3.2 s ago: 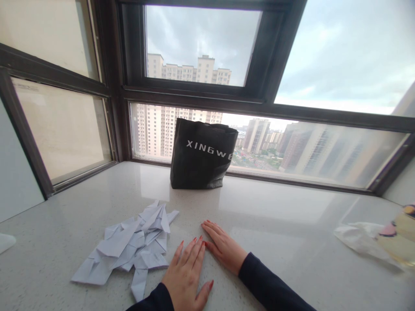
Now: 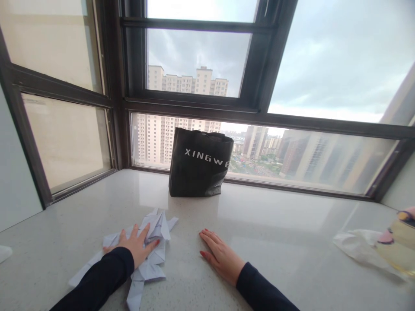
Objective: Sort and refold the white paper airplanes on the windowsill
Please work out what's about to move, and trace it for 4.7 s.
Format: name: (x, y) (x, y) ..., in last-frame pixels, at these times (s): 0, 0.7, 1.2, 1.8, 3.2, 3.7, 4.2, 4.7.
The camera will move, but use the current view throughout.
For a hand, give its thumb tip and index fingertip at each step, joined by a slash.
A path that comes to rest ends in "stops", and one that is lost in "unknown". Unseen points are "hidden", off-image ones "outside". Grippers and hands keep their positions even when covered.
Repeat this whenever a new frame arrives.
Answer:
white folded paper heart: hidden hidden hidden (210, 225) (182, 211) (181, 212) (190, 223) (194, 227)
white folded paper heart: hidden hidden hidden hidden (186, 234) (199, 232) (197, 249) (201, 243)
L-shaped white folded paper: (141, 280) (172, 292) stops
square white folded paper: (83, 274) (127, 259) stops
left hand: (156, 240)/(150, 225) (186, 256)/(190, 238) (178, 251)/(189, 239) (184, 247)/(189, 223) (171, 228)/(174, 218) (172, 228)/(176, 217) (180, 238)/(186, 234) (187, 251)/(192, 241)
right hand: (201, 253)/(198, 237) (215, 243)/(204, 227) (196, 282)/(194, 232) (216, 227)/(216, 226) (196, 251)/(189, 241) (215, 251)/(205, 242) (207, 257)/(200, 238) (215, 238)/(217, 224)

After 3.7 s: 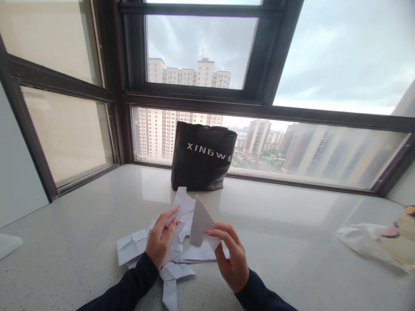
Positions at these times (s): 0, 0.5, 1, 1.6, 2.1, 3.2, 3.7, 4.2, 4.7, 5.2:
white folded paper heart: (184, 206) (193, 216) (197, 220) (202, 225) (179, 197) (158, 187) (156, 186) (153, 180) (170, 193) (174, 195)
white folded paper heart: (202, 225) (201, 241) (204, 235) (207, 230) (179, 199) (158, 188) (156, 188) (153, 182) (170, 194) (174, 197)
left hand: (175, 221)/(179, 210) (183, 230)/(189, 226) (190, 242)/(195, 233) (188, 239)/(195, 238) (169, 217)/(172, 209) (166, 214)/(160, 196) (162, 216)/(158, 193) (159, 215)/(155, 192) (180, 231)/(173, 201) (174, 229)/(175, 203)
right hand: (218, 243)/(208, 235) (210, 248)/(203, 230) (218, 230)/(220, 217) (209, 229)/(211, 227) (214, 226)/(210, 225) (201, 238)/(198, 242) (200, 238)/(198, 244) (203, 236)/(201, 241) (204, 240)/(201, 224) (204, 233)/(202, 235)

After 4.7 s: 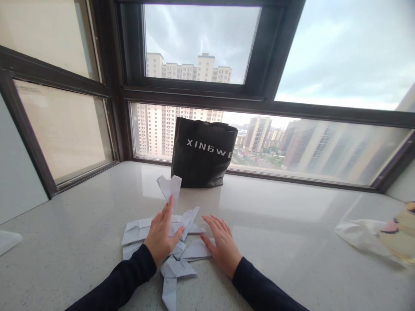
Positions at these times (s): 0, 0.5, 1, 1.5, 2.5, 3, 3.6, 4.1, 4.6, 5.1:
white folded paper heart: (170, 189) (174, 192) (176, 196) (175, 190) (183, 190) (164, 169) (171, 176) (167, 185) (165, 175) (193, 195)
white folded paper heart: (170, 191) (174, 193) (176, 198) (175, 192) (185, 190) (166, 170) (172, 178) (167, 186) (166, 177) (193, 197)
white folded paper heart: hidden hidden hidden hidden hidden (159, 205) (168, 221) (168, 221) (168, 221) (179, 231)
narrow white folded paper: (195, 229) (193, 226) (202, 218) (196, 227) (199, 225) stops
small pointed white folded paper: (190, 217) (195, 215) (194, 202) (190, 209) stops
creased square white origami: hidden hidden hidden hidden hidden hidden (153, 208) (153, 219) (166, 200) (164, 214)
left hand: (180, 227)/(172, 198) (174, 225)/(174, 199) (171, 220)/(174, 203) (168, 213)/(170, 201) (170, 228)/(178, 199) (156, 201)/(159, 181) (161, 205)/(166, 187) (153, 226)/(165, 195) (161, 204)/(163, 186) (173, 230)/(187, 206)
right hand: (204, 236)/(201, 220) (204, 229)/(202, 231) (228, 216)/(225, 223) (220, 216)/(220, 226) (185, 278)/(176, 253) (200, 235)/(201, 245) (219, 219)/(209, 235) (213, 221)/(206, 238) stops

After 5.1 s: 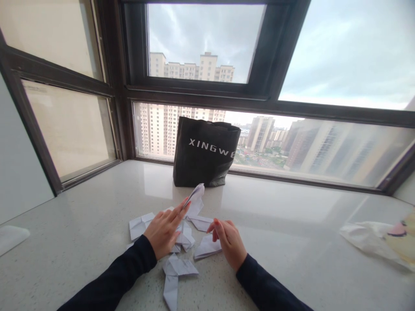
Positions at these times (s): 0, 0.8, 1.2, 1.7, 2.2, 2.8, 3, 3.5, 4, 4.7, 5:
white folded paper heart: (195, 194) (203, 196) (200, 195) (189, 200) (208, 216) (205, 211) (205, 211) (207, 214) (208, 217) (210, 226) (210, 226)
white folded paper heart: (196, 196) (205, 198) (202, 197) (190, 202) (209, 218) (208, 215) (208, 215) (208, 215) (209, 219) (211, 227) (211, 227)
white folded paper heart: (181, 229) (202, 250) (202, 253) (206, 225) (213, 219) (213, 219) (213, 219) (210, 218) (211, 222) (211, 229) (212, 229)
left hand: (176, 229)/(189, 205) (189, 233)/(195, 211) (188, 233)/(193, 211) (182, 215)/(183, 208) (196, 235)/(197, 222) (198, 242)/(195, 209) (196, 236)/(196, 211) (196, 234)/(199, 221) (201, 241)/(204, 227) (202, 242)/(208, 243) (201, 239)/(207, 247)
right hand: (215, 221)/(208, 237) (203, 235)/(192, 233) (204, 243)/(185, 256) (204, 233)/(203, 226) (206, 226)/(206, 237) (204, 227)/(209, 240) (203, 229)/(205, 237) (207, 225)/(213, 220) (206, 226)/(214, 227) (203, 231)/(206, 234) (203, 233)/(206, 234)

